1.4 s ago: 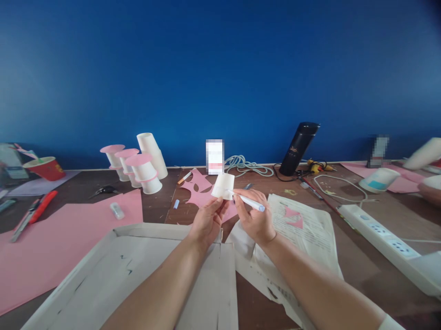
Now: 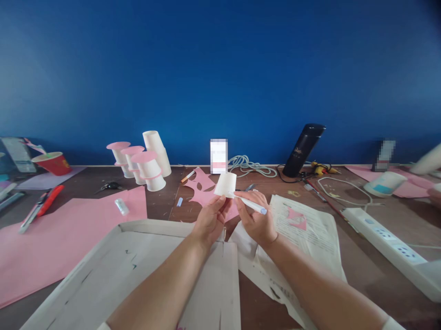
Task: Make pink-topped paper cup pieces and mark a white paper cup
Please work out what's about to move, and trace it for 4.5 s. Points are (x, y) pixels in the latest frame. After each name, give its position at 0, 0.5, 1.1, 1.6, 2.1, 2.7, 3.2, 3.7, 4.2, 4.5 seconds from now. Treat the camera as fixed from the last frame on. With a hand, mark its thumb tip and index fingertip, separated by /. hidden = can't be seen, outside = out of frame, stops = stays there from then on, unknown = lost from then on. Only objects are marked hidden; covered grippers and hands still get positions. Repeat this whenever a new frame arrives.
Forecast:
left hand: (224, 196)/(226, 194) (224, 196)/(226, 194) (225, 196)/(226, 194) (228, 196)/(229, 195) (228, 196)/(230, 195) (228, 196)/(229, 195) (229, 196)/(230, 195) (232, 200)/(233, 199) stops

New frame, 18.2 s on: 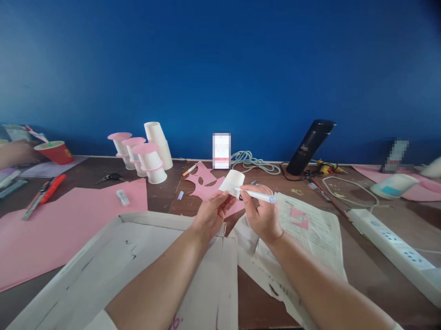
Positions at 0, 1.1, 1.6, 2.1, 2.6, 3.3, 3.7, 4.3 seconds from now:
left hand: (228, 192)/(230, 191) (231, 192)/(233, 192) (227, 192)/(227, 191) (228, 192)/(228, 191) (229, 192)/(229, 192) (234, 195)/(238, 196) stops

